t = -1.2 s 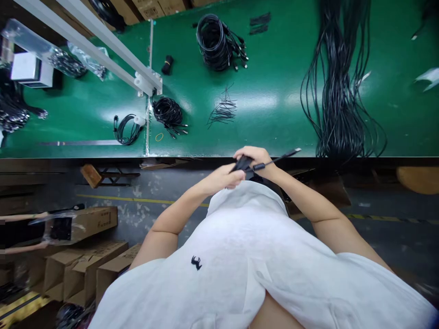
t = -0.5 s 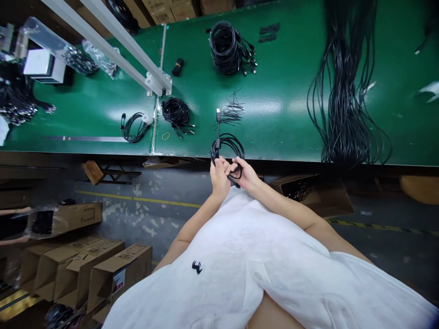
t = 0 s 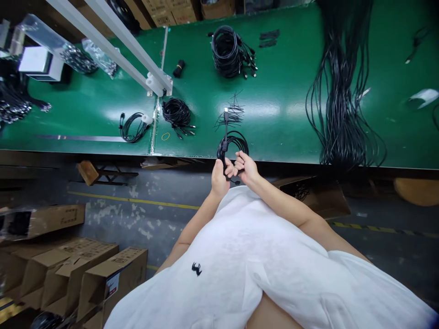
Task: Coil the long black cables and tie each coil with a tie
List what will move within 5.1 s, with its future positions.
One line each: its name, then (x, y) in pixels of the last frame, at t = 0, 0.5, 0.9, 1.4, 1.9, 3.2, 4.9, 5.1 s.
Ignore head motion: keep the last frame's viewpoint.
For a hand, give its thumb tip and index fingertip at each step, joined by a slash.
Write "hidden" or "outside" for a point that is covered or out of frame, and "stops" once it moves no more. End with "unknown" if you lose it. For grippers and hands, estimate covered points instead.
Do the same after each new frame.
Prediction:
coiled black USB cable: (233, 152) (235, 164) (237, 169) (228, 149) (231, 170) (217, 161) (222, 182) (223, 176)
left hand: (215, 156)/(228, 166) (215, 156)/(224, 172) (225, 164)/(226, 173) (225, 156)/(228, 163) (221, 161)/(224, 174) (213, 161)/(218, 170) (228, 172)/(227, 176) (232, 172)/(229, 174)
right hand: (238, 149)/(238, 153) (238, 149)/(233, 142) (233, 156)/(227, 152) (234, 147)/(236, 155) (229, 160)/(229, 154) (252, 122)/(250, 122) (220, 170)/(221, 174) (224, 167)/(225, 172)

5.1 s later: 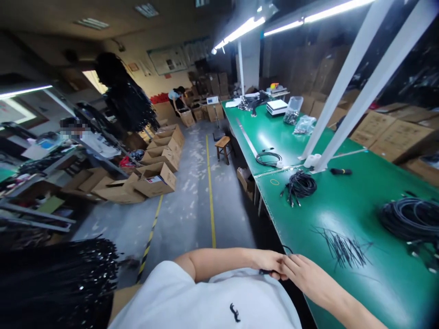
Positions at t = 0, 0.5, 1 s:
coiled black USB cable: (278, 267) (289, 254) (289, 265)
left hand: (288, 279)/(282, 274) (297, 277)/(307, 264) (302, 263)/(313, 264)
right hand: (291, 268)/(283, 269) (299, 273)/(295, 271) (306, 258)/(298, 262)

